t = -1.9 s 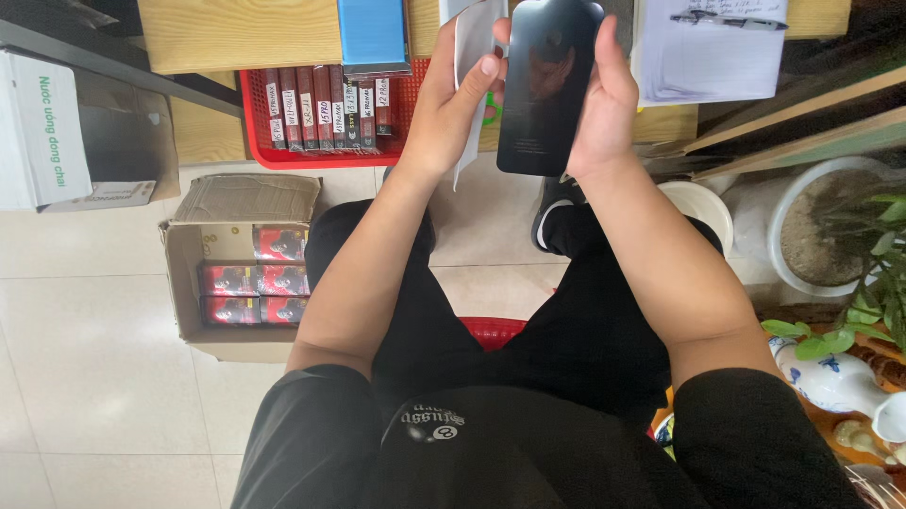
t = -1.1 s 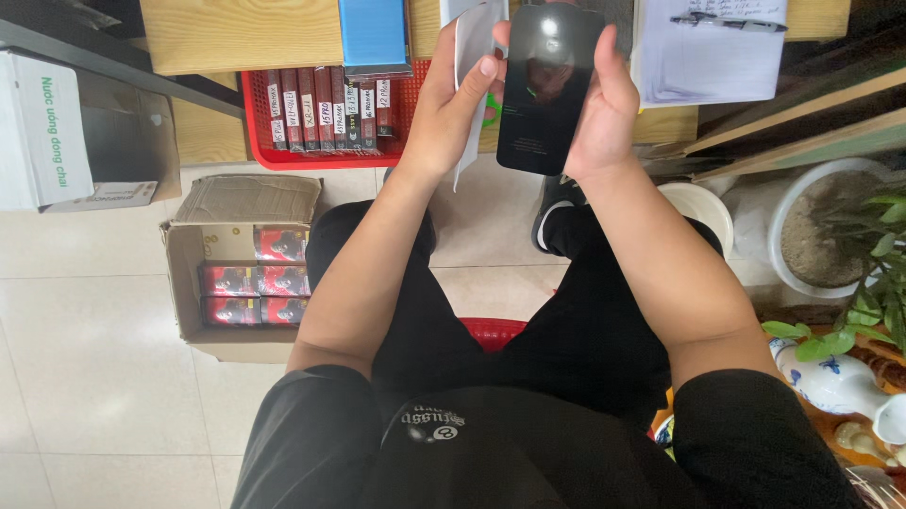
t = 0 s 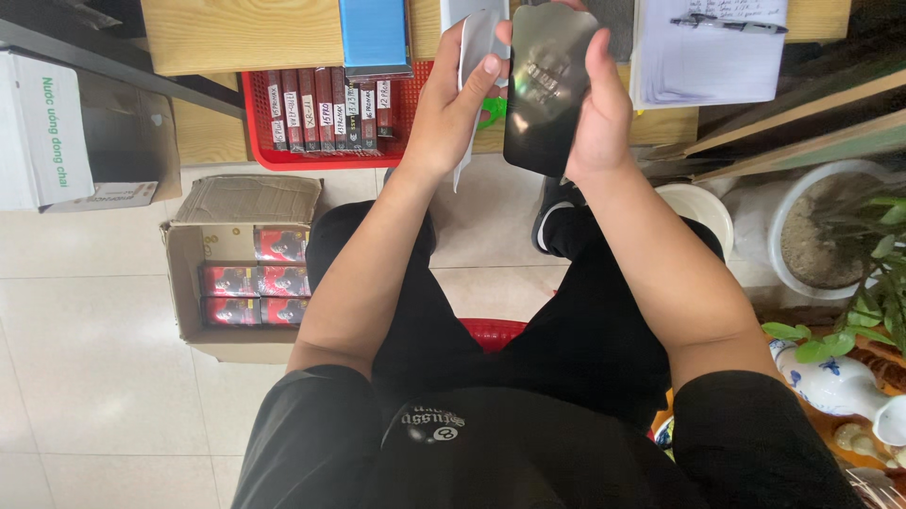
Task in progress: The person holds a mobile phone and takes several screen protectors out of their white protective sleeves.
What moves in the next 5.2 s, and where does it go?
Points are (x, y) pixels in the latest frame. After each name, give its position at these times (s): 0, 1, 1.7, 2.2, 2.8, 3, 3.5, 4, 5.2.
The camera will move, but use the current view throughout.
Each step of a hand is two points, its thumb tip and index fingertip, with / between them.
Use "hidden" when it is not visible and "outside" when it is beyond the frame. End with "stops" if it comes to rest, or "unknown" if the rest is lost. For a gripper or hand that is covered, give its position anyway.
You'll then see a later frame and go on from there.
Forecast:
black screen protector with eagle logo: (546, 88) (547, 89) (546, 90) (547, 88) (532, 71) (500, 73) (486, 73) stops
white protective sleeve: (474, 91) (475, 91) (475, 92) (476, 92) (505, 88) (485, 113) (455, 107) stops
left hand: (494, 66)/(489, 33) (494, 63)/(487, 30) (493, 65)/(485, 30) (495, 64)/(486, 30) (546, 110)/(520, 26) (480, 73)/(527, 60) (449, 75)/(492, 55) (444, 78)/(481, 62) (444, 76)/(481, 56)
right hand: (603, 41)/(554, 14) (597, 44)/(560, 18) (597, 50)/(557, 14) (600, 42)/(560, 16) (551, 51)/outside (584, 34)/outside (540, 60)/(524, 51) (542, 66)/(527, 58) (541, 65)/(525, 59)

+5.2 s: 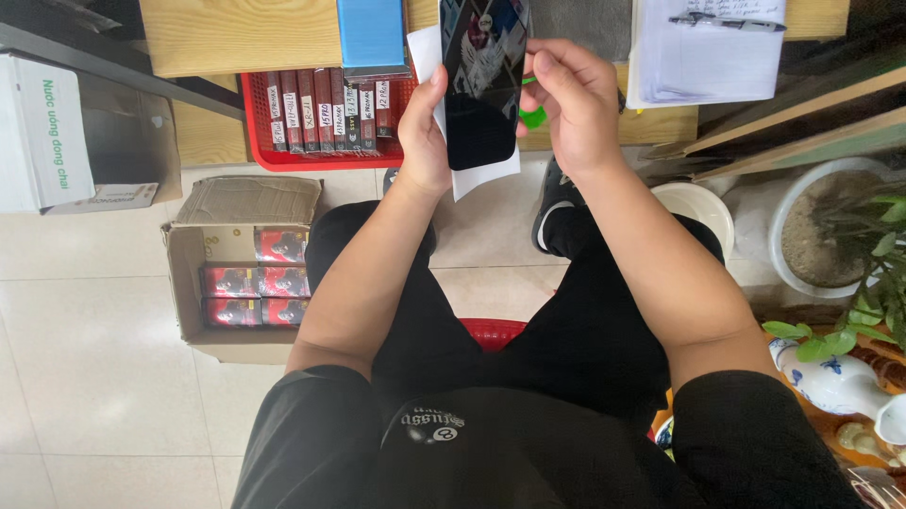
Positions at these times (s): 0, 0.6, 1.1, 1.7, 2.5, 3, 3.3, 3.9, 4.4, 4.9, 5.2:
left hand: (441, 77)/(478, 57) (440, 79)/(479, 59) (448, 79)/(503, 68) (442, 78)/(482, 59) (440, 70)/(517, 65) (441, 67)/(520, 63) (441, 67)/(521, 67) (440, 67)/(523, 69) (441, 67)/(523, 74) (440, 68)/(524, 70) (442, 66)/(517, 64)
right hand: (538, 65)/(523, 59) (537, 68)/(524, 67) (537, 65)/(522, 63) (537, 67)/(523, 65) (533, 65)/(518, 64) (540, 69)/(523, 76) (541, 71)/(524, 76) (540, 72)/(522, 80) stops

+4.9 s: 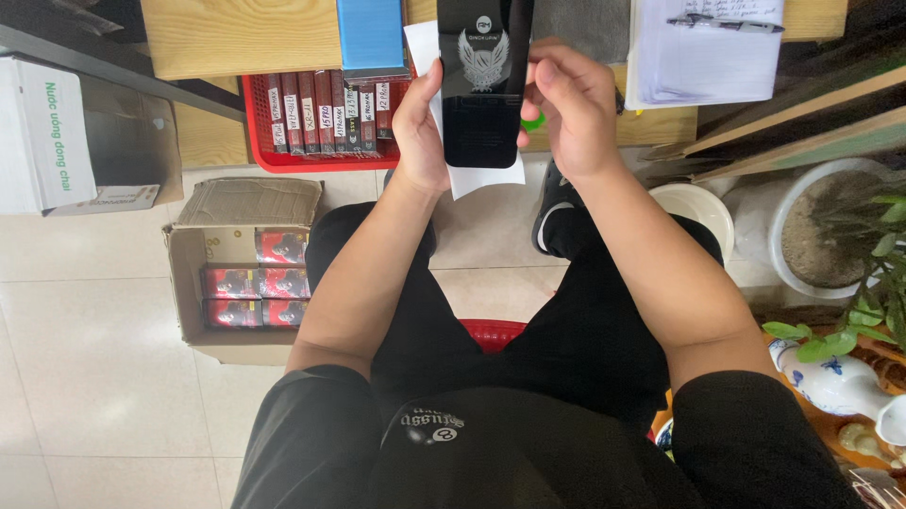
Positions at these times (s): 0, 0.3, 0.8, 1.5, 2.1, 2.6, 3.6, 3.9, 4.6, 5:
black screen protector with eagle logo: (483, 78) (482, 76) (511, 79) (594, 38) (566, 40) (573, 23) (519, 55) hidden hidden hidden
white protective sleeve: (447, 107) (447, 107) (485, 98) (504, 72) (505, 76) (530, 84) (509, 137) (509, 136) (495, 115) (454, 96)
left hand: (439, 69)/(522, 71) (441, 67)/(516, 65) (501, 77)/(523, 52) (502, 81)/(501, 90) (500, 90)/(504, 79) (539, 114)/(542, 83) (515, 89)/(528, 98) (517, 87)/(520, 87) (500, 71)/(488, 43) (410, 15)/(429, 44)
right hand: (538, 73)/(520, 81) (536, 68)/(522, 85) (521, 69)/(557, 2) outside (633, 3)/outside (552, 32)/(583, 11) (546, 77)/(532, 59) (545, 76)/(532, 65) (531, 76)/(531, 24) (465, 178)/(452, 167)

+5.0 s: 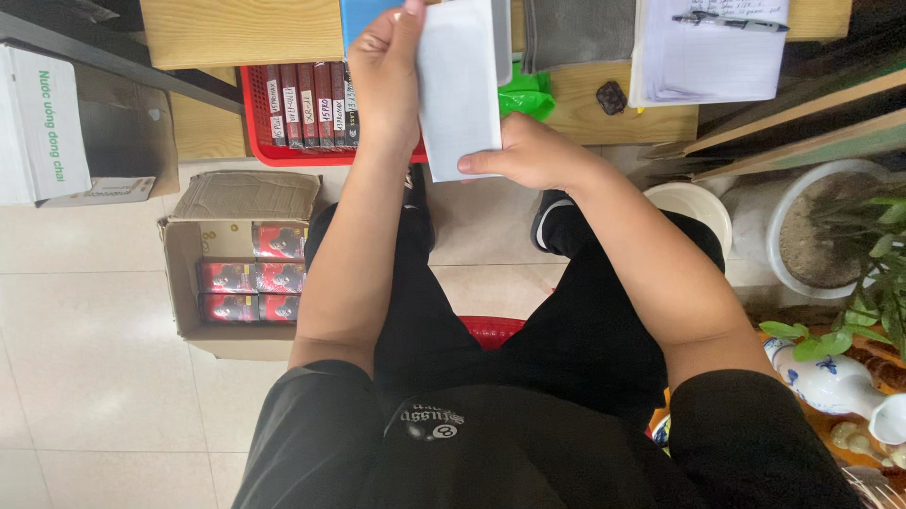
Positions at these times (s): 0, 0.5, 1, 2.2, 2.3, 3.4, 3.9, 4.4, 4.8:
white protective sleeve: (459, 91) (505, 71) (528, 96) (438, 74) (448, 73) (382, 24) (380, 21) (382, 24) (374, 31)
left hand: (416, 6)/(434, 37) (491, 50)/(466, 79) (530, 87)/(521, 83) outside/(379, 44) outside/(389, 47) (350, 32)/(342, 3) (372, 43)/(356, 16) (394, 39)/(358, 10) (485, 80)/(450, 111)
right hand: (467, 174)/(454, 162) (504, 93)/(488, 82) (568, 20)/(575, 67) (472, 135)/(470, 150) (474, 129)/(474, 148) (499, 90)/(495, 106) (490, 111)/(495, 127) (498, 109)/(500, 117) (518, 86)/(525, 95)

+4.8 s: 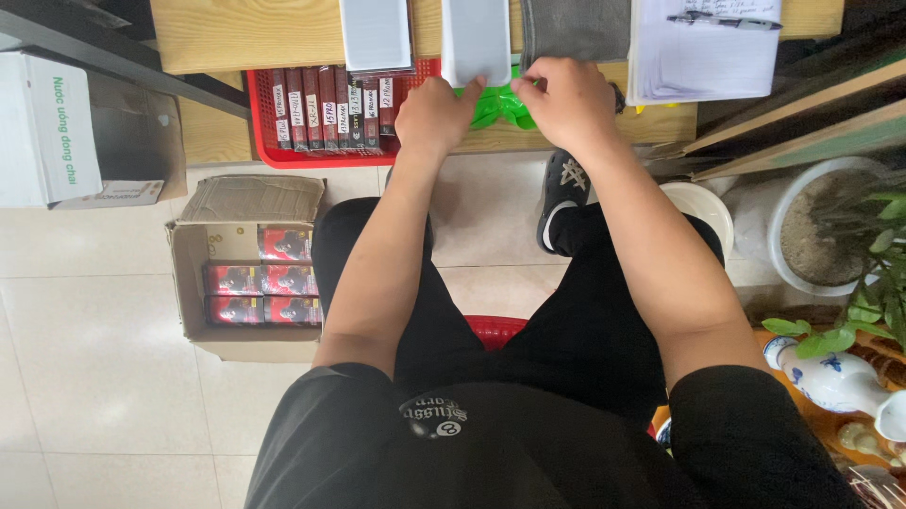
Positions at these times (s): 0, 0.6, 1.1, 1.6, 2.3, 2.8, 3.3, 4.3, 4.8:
white protective sleeve: (476, 37) (474, 28) (487, 41) (441, 129) (460, 122) (526, 153) (568, 197) (494, 146) (459, 131)
black screen protector with eagle logo: hidden hidden hidden hidden (490, 17) (537, 55) (605, 89) (519, 161) (500, 146)
left hand: (484, 82)/(450, 112) (468, 79)/(471, 106) (494, 85)/(492, 70) (429, 77)/(499, 68) (459, 78)/(536, 104) (492, 112)/(559, 132) (541, 185)/(611, 197) (477, 116)/(569, 140) (459, 104)/(544, 117)
right hand: (517, 86)/(524, 95) (509, 98)/(520, 111) (507, 78)/(498, 99) (471, 187)/(482, 204) (487, 157)/(484, 145) (591, 82)/(532, 38) (643, 27)/(553, 11) (565, 87)/(525, 81) (571, 114)/(547, 50)

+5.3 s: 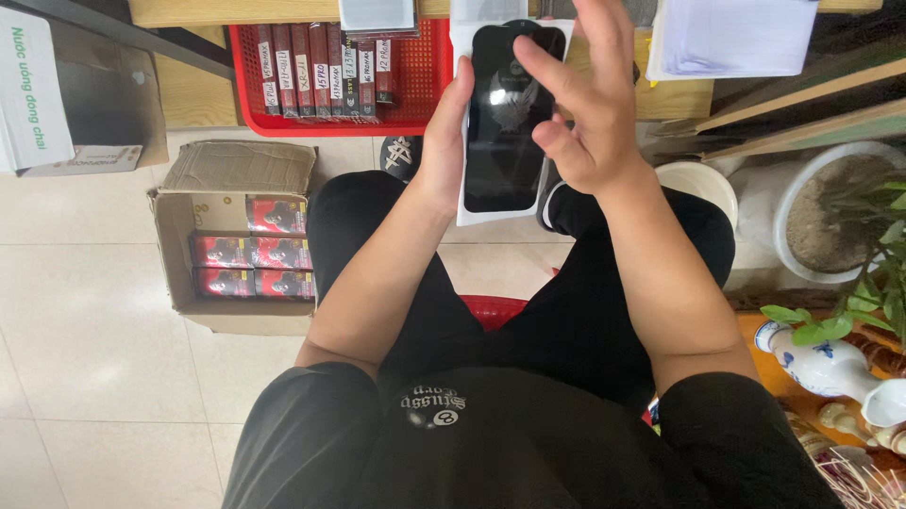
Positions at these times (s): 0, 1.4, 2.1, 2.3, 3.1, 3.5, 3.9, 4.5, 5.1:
white protective sleeve: (510, 127) (503, 126) (452, 92) (472, 104) (456, 95) (469, 100) (493, 127) (498, 134) (494, 117)
black screen protector with eagle logo: (510, 119) (506, 118) (453, 81) (477, 94) (460, 83) (469, 87) (499, 115) (514, 126) (497, 106)
left hand: (469, 62)/(536, 46) (474, 64)/(542, 91) (396, 25)/(487, 28) (433, 39)/(509, 36) (408, 28)/(501, 44) (413, 33)/(512, 44) (472, 60)/(500, 46) (501, 78)/(545, 65) (450, 62)/(538, 80)
right hand: (549, 135)/(516, 52) (560, 111)/(536, 35) (461, 224)/(418, 165) (493, 179)/(450, 110) (476, 224)/(435, 152) (466, 214)/(419, 156) (516, 161)/(474, 83) (527, 146)/(515, 48) (563, 112)/(560, 10)

